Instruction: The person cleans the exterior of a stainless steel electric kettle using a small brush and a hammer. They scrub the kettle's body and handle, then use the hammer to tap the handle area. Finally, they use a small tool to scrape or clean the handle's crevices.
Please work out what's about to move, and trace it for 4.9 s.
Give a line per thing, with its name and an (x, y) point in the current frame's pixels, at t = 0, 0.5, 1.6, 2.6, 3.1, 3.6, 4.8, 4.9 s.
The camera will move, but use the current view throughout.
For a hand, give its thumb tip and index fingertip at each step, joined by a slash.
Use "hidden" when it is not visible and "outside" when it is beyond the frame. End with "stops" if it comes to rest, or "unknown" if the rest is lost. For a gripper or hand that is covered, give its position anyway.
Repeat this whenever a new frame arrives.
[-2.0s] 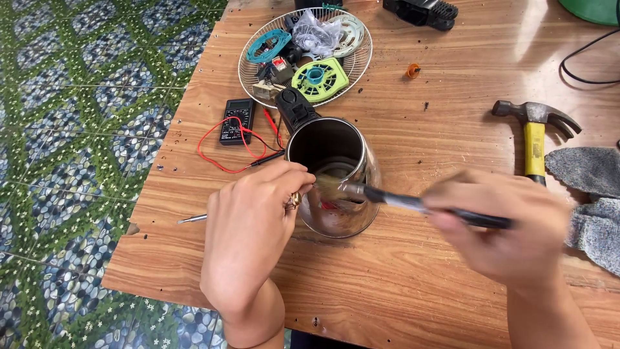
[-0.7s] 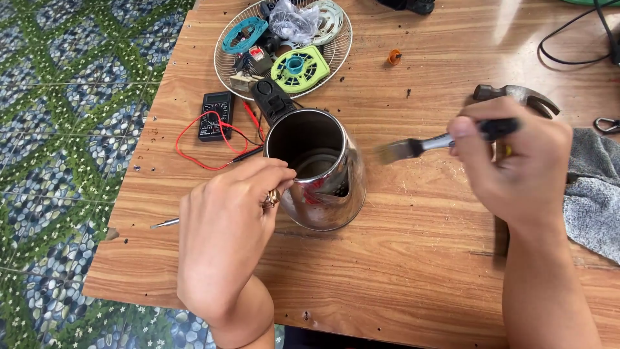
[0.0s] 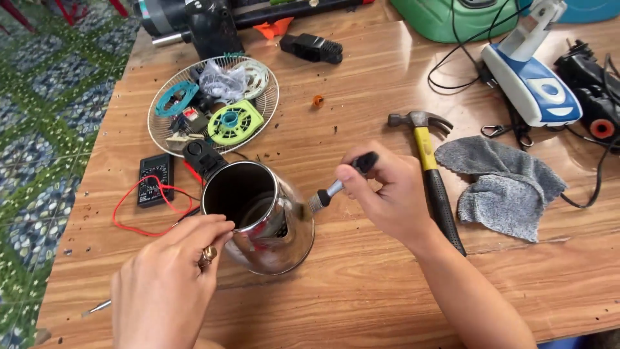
small black-handled paintbrush: (335, 187) (338, 189) (349, 203) (354, 201) (354, 214) (339, 212) (335, 197) (321, 208)
thin metal screwdriver with brass end: (206, 257) (207, 253) (205, 255) (202, 256) (203, 255) (221, 249) (232, 247) (232, 246)
left hand: (222, 238)/(230, 226) (223, 238)/(231, 226) (223, 236)/(229, 228) (218, 230)/(224, 218) (217, 233)/(224, 220) (247, 230)/(243, 215) (249, 230)/(251, 224) (249, 232)/(251, 223)
right hand: (337, 168)/(344, 178) (335, 187)/(344, 182) (343, 198)/(356, 188) (326, 213)/(345, 205) (332, 208)/(343, 207) (334, 211)/(344, 210) (340, 192)/(337, 185) (333, 191)/(332, 186)

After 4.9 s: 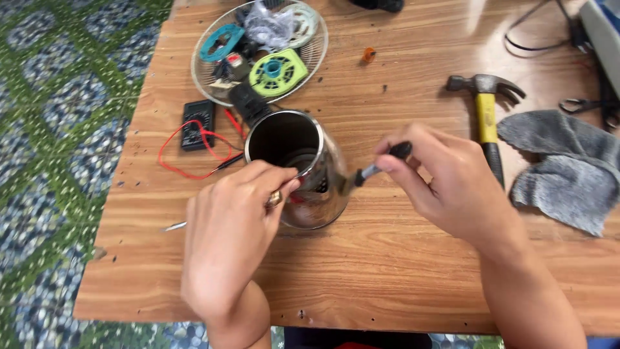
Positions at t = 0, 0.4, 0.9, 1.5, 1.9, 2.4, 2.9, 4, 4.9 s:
small black-handled paintbrush: (373, 170) (382, 165) (395, 145) (375, 159) (388, 136) (374, 143) (364, 173) (363, 168) (333, 224)
thin metal screwdriver with brass end: (274, 199) (258, 203) (265, 195) (274, 202) (273, 199) (277, 202) (274, 202) (277, 203) (282, 200)
left hand: (292, 187)/(294, 178) (283, 173)/(285, 166) (291, 177)/(294, 172) (293, 184)/(293, 176) (290, 185)/(292, 178) (292, 185)/(294, 178) (289, 187)/(292, 177) (289, 189)/(294, 177) (288, 190)/(293, 186)
right hand: (390, 152)/(388, 147) (379, 154)/(376, 156) (398, 140)/(402, 134) (383, 137)/(380, 138) (391, 125)/(389, 129) (384, 146)/(376, 143) (366, 167)/(365, 165) (371, 170)/(367, 155) (346, 230)/(352, 217)

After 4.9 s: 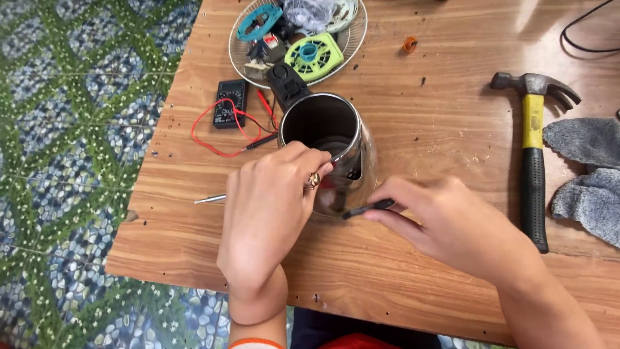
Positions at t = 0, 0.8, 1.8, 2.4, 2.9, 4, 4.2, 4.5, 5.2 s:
small black-handled paintbrush: (362, 209) (359, 218) (354, 237) (358, 242) (356, 236) (357, 251) (365, 228) (406, 185) (455, 166)
left hand: (321, 171)/(326, 167) (323, 171)/(323, 174) (319, 175)/(324, 172) (318, 176)/(323, 173) (318, 176)/(322, 173) (315, 181)/(321, 176) (316, 180)/(320, 177) (313, 182)/(323, 175) (318, 177)/(324, 173)
right hand: (375, 217)/(383, 204) (356, 228)/(371, 218) (367, 236)/(371, 225) (368, 240)/(379, 229) (368, 240)/(397, 236) (367, 245)/(401, 239) (380, 232)/(400, 225) (410, 207)/(436, 199) (507, 176)/(515, 161)

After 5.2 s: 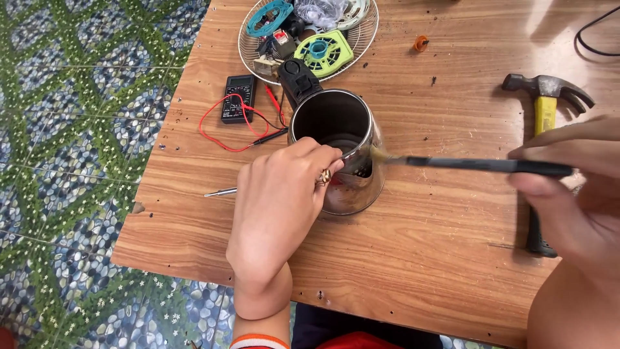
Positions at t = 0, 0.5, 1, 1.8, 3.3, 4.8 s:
stainless steel electric kettle: (338, 150) (343, 150) (340, 152) (338, 149) (308, 166) (309, 156)
small black-handled paintbrush: (470, 164) (478, 153) (498, 114) (472, 125) (426, 182) (426, 182)
claw hammer with yellow and black handle: (543, 134) (543, 134) (543, 134) (543, 134) (557, 216) (547, 272)
thin metal screwdriver with brass end: (324, 177) (324, 177) (232, 154) (282, 120) (266, 173) (274, 165)
left hand: (330, 171)/(336, 166) (331, 173)/(339, 165) (275, 109)/(275, 116) (298, 111)/(297, 124) (298, 164)/(295, 145) (299, 162)/(297, 134)
right hand: (523, 175)/(532, 160) (517, 189)/(506, 172) (574, 121)/(548, 148) (492, 92)/(495, 94) (487, 190)/(488, 167) (457, 208)/(444, 161)

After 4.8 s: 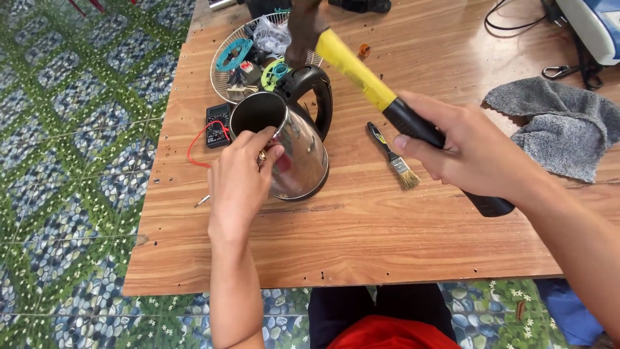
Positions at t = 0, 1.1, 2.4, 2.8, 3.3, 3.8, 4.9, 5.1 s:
stainless steel electric kettle: (287, 143) (290, 149) (294, 143) (288, 146) (285, 147) (278, 153) (296, 159) (296, 157)
claw hammer with yellow and black handle: (389, 105) (400, 113) (409, 121) (454, 119) (457, 124) (462, 129) (469, 128) (469, 128)
thin metal screwdriver with brass end: (261, 156) (284, 72) (274, 71) (276, 74) (277, 75) (277, 83) (288, 126) (287, 123)
left hand: (279, 148)/(274, 129) (305, 82)/(296, 78) (309, 76)/(300, 67) (308, 78)/(295, 71) (313, 87)/(296, 72) (304, 112)/(298, 90) (302, 146)/(312, 122) (302, 146)/(312, 120)
right hand: (397, 145)/(381, 115) (404, 137)/(389, 116) (408, 145)/(395, 129) (450, 127)/(447, 130) (456, 126)/(450, 128) (453, 144)/(479, 116) (329, 155)/(330, 134) (330, 152)/(327, 132)

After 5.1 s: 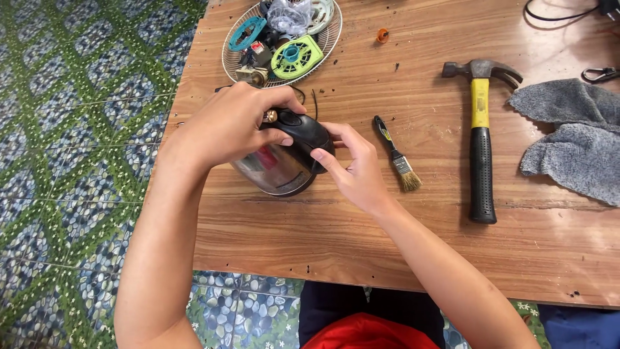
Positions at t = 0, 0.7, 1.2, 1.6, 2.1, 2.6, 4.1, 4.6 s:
stainless steel electric kettle: (278, 152) (280, 148) (258, 135) (256, 130) (250, 125) (271, 133) (262, 130) (263, 126)
thin metal screwdriver with brass end: (270, 116) (275, 111) (349, 81) (394, 113) (382, 103) (268, 145) (216, 146) (215, 146)
left hand: (284, 141)/(298, 115) (299, 139)/(306, 103) (390, 55)/(348, 106) (433, 98)/(396, 140) (423, 93)/(381, 129) (272, 132)/(279, 93) (281, 110)/(280, 82) (281, 108)/(282, 81)
right hand: (314, 150)/(314, 128) (315, 150)/(316, 126) (327, 157)/(333, 164) (332, 157)/(337, 161) (314, 153)/(315, 152) (312, 155)/(313, 123) (397, 121)/(396, 113) (393, 117)/(392, 115)

